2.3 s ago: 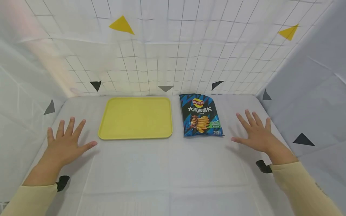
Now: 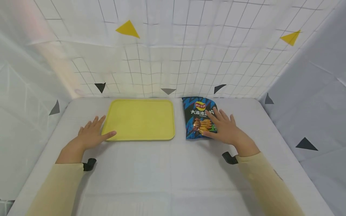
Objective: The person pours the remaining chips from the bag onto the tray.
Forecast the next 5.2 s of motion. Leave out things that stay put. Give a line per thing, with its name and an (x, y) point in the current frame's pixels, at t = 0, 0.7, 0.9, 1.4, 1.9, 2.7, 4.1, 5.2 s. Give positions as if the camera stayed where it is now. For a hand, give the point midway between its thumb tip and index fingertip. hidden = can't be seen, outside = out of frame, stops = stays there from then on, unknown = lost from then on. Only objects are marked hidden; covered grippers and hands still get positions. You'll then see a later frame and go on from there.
blue chip bag: (202, 118) (202, 118) (202, 118) (202, 118) (202, 118) (203, 118) (206, 115) (209, 104)
right hand: (208, 122) (201, 123) (199, 123) (192, 123) unknown

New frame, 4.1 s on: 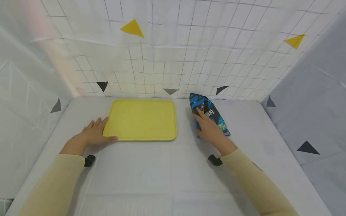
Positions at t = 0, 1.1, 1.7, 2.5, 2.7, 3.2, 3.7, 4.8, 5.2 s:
blue chip bag: (208, 116) (212, 105) (210, 106) (228, 107) (231, 107) (230, 104) (228, 102) stops
right hand: (199, 122) (209, 112) (210, 113) (234, 115) (239, 115) (235, 114) stops

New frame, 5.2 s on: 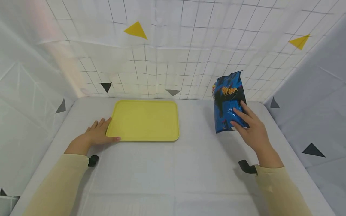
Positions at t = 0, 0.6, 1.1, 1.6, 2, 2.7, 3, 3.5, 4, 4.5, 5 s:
blue chip bag: (230, 103) (222, 104) (213, 105) (203, 103) (193, 102) (183, 107) (178, 109) (175, 113) (174, 114) stops
right hand: (237, 117) (233, 116) (226, 116) (218, 113) (208, 111) (194, 113) (189, 113) (184, 115) (181, 114) (178, 113) (176, 111)

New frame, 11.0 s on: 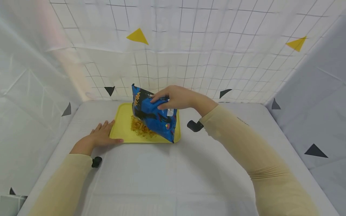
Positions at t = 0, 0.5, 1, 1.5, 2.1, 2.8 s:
blue chip bag: (155, 112) (153, 110) (160, 111) (165, 111) (174, 112) (169, 107)
right hand: (157, 106) (157, 105) (162, 104) (167, 103) (176, 104) (174, 97)

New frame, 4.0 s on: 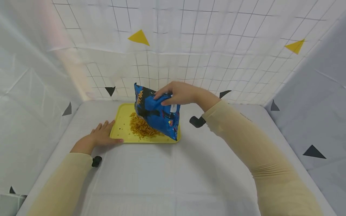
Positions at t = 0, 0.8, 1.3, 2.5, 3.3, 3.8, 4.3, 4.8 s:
blue chip bag: (157, 111) (154, 108) (163, 111) (174, 113) (181, 115) (186, 114) (196, 115) (207, 116)
right hand: (160, 101) (159, 101) (168, 102) (182, 106) (192, 112) (199, 114) (211, 117) (222, 121)

